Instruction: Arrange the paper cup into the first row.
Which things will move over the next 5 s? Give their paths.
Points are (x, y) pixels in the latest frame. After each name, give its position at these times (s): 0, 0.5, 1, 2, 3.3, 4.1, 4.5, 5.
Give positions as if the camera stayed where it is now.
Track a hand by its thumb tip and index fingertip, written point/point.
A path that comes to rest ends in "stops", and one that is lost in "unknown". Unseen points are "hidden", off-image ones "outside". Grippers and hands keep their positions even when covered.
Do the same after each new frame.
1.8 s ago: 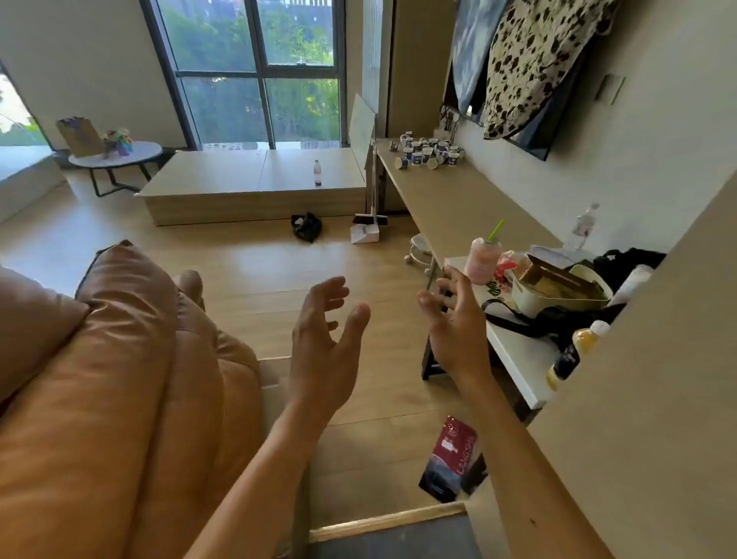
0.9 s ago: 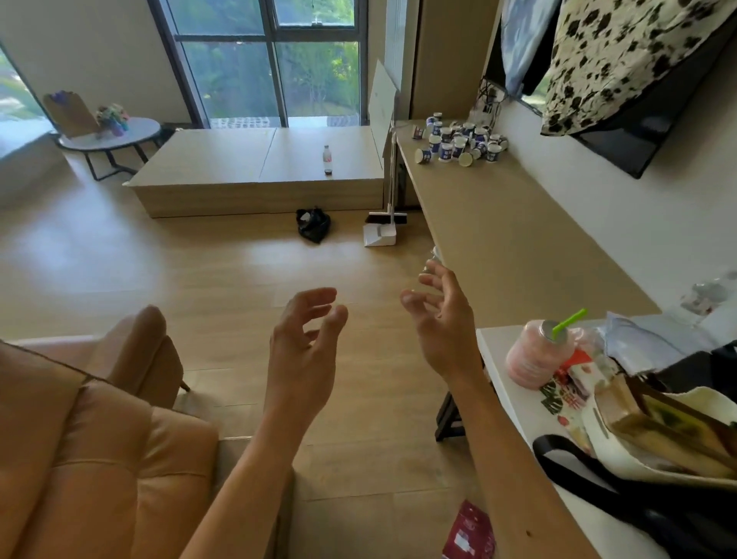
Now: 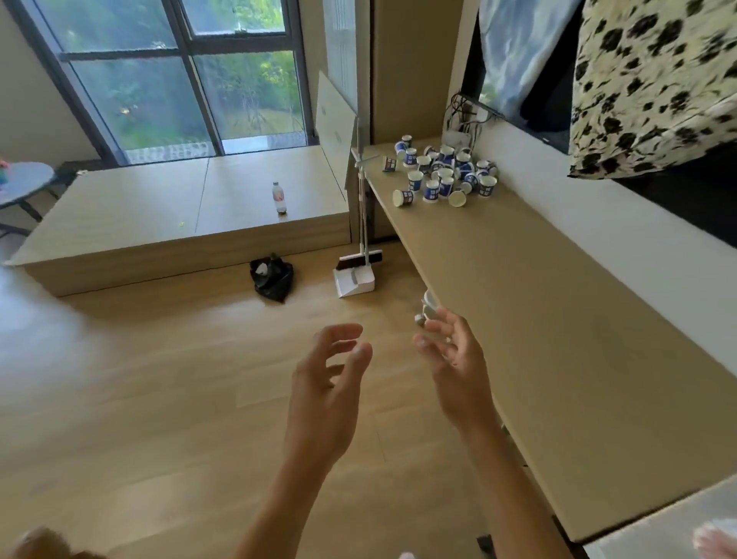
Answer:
blue and white paper cup: (403, 198) (403, 198) (403, 198) (403, 198) (402, 204) (410, 188) (424, 182) (458, 180)
blue and white paper cup: (431, 190) (431, 190) (431, 190) (431, 190) (425, 185) (430, 198) (446, 185) (474, 186)
left hand: (362, 343)/(369, 331) (392, 198)/(396, 197) (411, 161)/(415, 161) (442, 147)/(443, 151) (400, 198)/(407, 206) (405, 193)/(414, 184) (420, 187)/(426, 180) (453, 189)/(462, 178)
right hand: (417, 334)/(435, 306) (416, 202)/(427, 193) (432, 176)/(443, 173) (454, 164)/(460, 172) (429, 186)/(427, 179) (433, 201)/(437, 199) (439, 189)/(449, 191) (464, 189)/(484, 199)

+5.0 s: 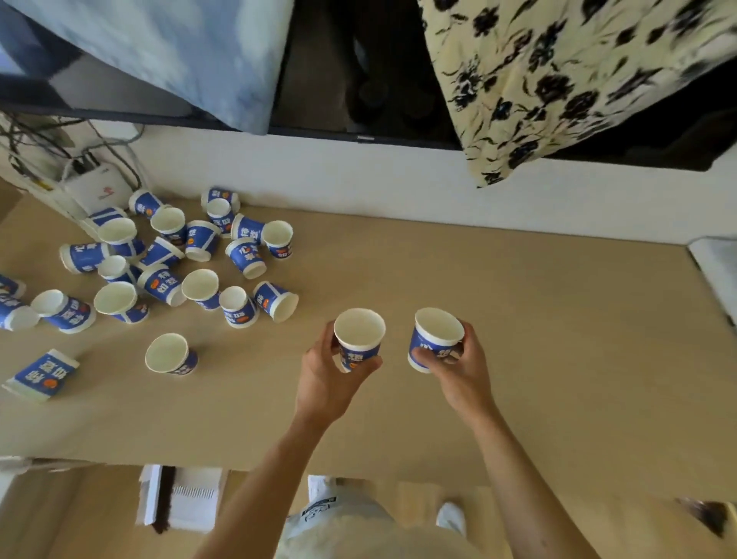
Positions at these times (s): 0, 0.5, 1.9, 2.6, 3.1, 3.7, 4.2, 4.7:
blue and white paper cup: (358, 338) (590, 385) (661, 249) (647, 233) (643, 236) (657, 237) (615, 227) (611, 225)
blue and white paper cup: (435, 338) (590, 372) (578, 245) (557, 231) stops
left hand: (379, 363)/(356, 326) (578, 405)/(558, 365) (635, 289)/(615, 262) (616, 280)/(597, 253) (617, 276)/(588, 251) (628, 272)/(595, 246) (599, 270)/(580, 252) (587, 275)/(571, 260)
right hand: (415, 353)/(436, 324) (584, 388)/(606, 357) (574, 254)/(588, 239) (554, 241)/(566, 225) (594, 279)/(594, 259) (616, 267)/(621, 247) (587, 247)/(601, 233) (591, 255)/(607, 238)

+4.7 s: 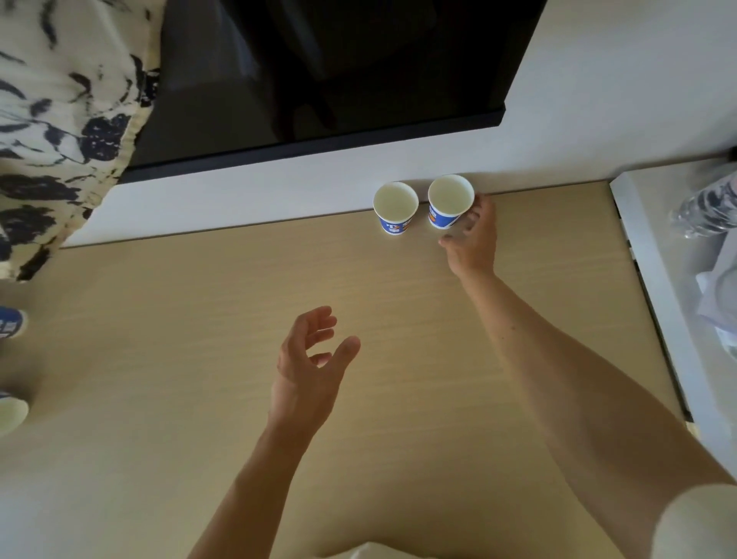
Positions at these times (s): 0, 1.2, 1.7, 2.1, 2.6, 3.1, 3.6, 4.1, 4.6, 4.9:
blue and white paper cup: (10, 413) (10, 413) (12, 407) (6, 393) outside (25, 446) (20, 459) (36, 462) (123, 443) (241, 415)
blue and white paper cup: outside outside outside outside outside outside outside outside outside (111, 430)
left hand: (353, 337)/(333, 311) outside outside outside outside outside outside outside outside (66, 496)/(111, 423)
right hand: (445, 241)/(472, 205) (61, 484)/(80, 413) (57, 465)/(70, 406) (43, 474)/(54, 404) outside outside/(1, 443) outside/(7, 449) outside/(27, 449) (77, 483)/(118, 430) (204, 451)/(234, 395)

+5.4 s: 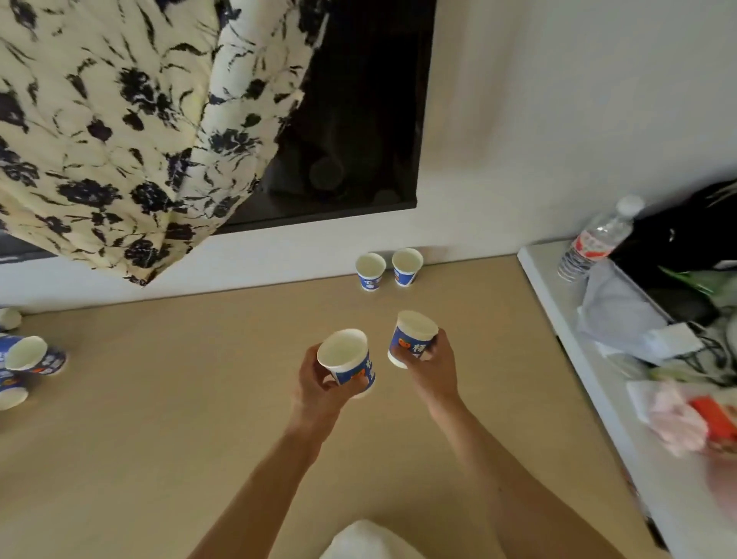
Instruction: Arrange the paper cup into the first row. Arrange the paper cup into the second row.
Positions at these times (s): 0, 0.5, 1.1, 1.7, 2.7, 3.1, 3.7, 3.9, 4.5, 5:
blue and white paper cup: (411, 338) (451, 280) (443, 262) stops
blue and white paper cup: (348, 362) (410, 329) (410, 318) (417, 305) (481, 257) stops
left hand: (370, 384)/(344, 347) (425, 353)/(401, 325) (427, 338)/(402, 317) (433, 326)/(410, 301) (436, 331)/(424, 305) (428, 330)/(417, 304) (397, 363)/(383, 340) (341, 382)/(324, 363) (57, 480)/(35, 470) outside
right hand: (393, 351)/(414, 329) (439, 295)/(455, 277) (433, 276)/(448, 259) (447, 304)/(455, 290) (469, 268)/(483, 255) (467, 267)/(484, 251) (427, 357)/(448, 335) (357, 372)/(371, 344) (176, 443)/(183, 413) (102, 472)/(108, 432)

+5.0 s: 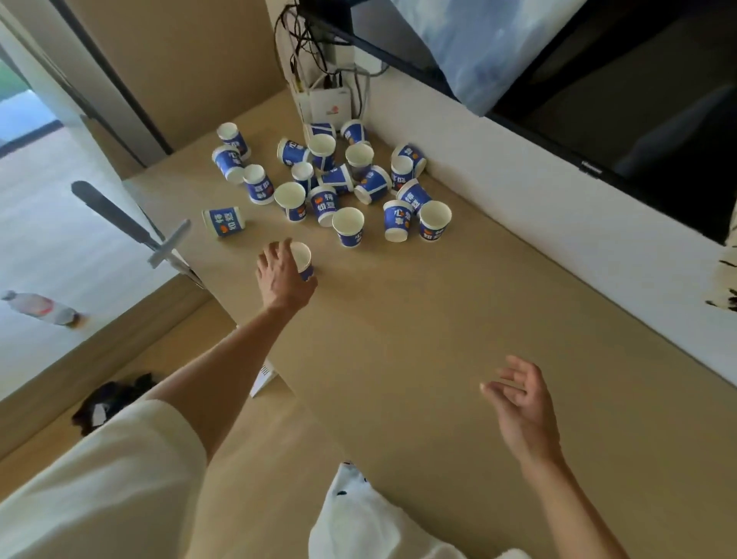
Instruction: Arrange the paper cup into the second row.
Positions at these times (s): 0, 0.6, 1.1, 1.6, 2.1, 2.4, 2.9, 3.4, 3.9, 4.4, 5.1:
blue and white paper cup: (299, 262) (353, 270) (441, 312) (484, 334) (535, 343) (577, 367) outside outside outside outside outside
blue and white paper cup: (349, 227) (349, 227) (349, 227) (353, 221) (394, 248) (485, 319) outside outside outside outside outside
left hand: (315, 278)/(289, 243) (360, 283)/(351, 247) (452, 333)/(442, 283) (372, 230)/(337, 196) (410, 262)/(392, 225) (504, 347)/(486, 298) outside outside outside outside outside
right hand: (482, 388)/(503, 360) (459, 377)/(487, 344) (415, 333)/(448, 294) (460, 347)/(493, 321) (506, 351)/(545, 330) (543, 373)/(590, 356) outside outside outside outside outside

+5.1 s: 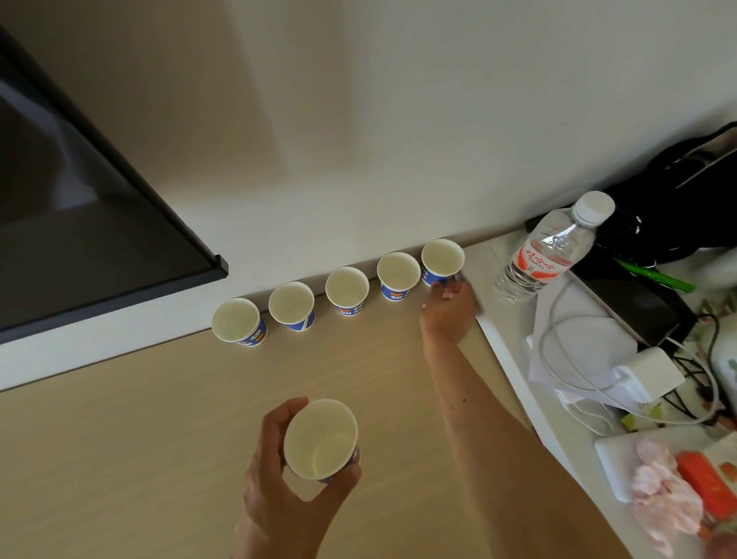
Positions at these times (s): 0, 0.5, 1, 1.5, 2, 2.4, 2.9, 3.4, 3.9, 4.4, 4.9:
blue and white paper cup: (322, 441) (275, 424) (253, 382) (251, 370) (255, 365) stops
left hand: (362, 488)/(318, 410) (309, 444)/(264, 397) (247, 461)/(174, 411) (204, 493)/(148, 455) (202, 497)/(147, 461) outside/(48, 550) outside unknown
right hand: (440, 283)/(443, 288) (345, 382)/(351, 353) (236, 416)/(255, 369) (240, 393)/(255, 361) (249, 401)/(269, 354) (238, 497)/(263, 446) outside outside outside outside outside

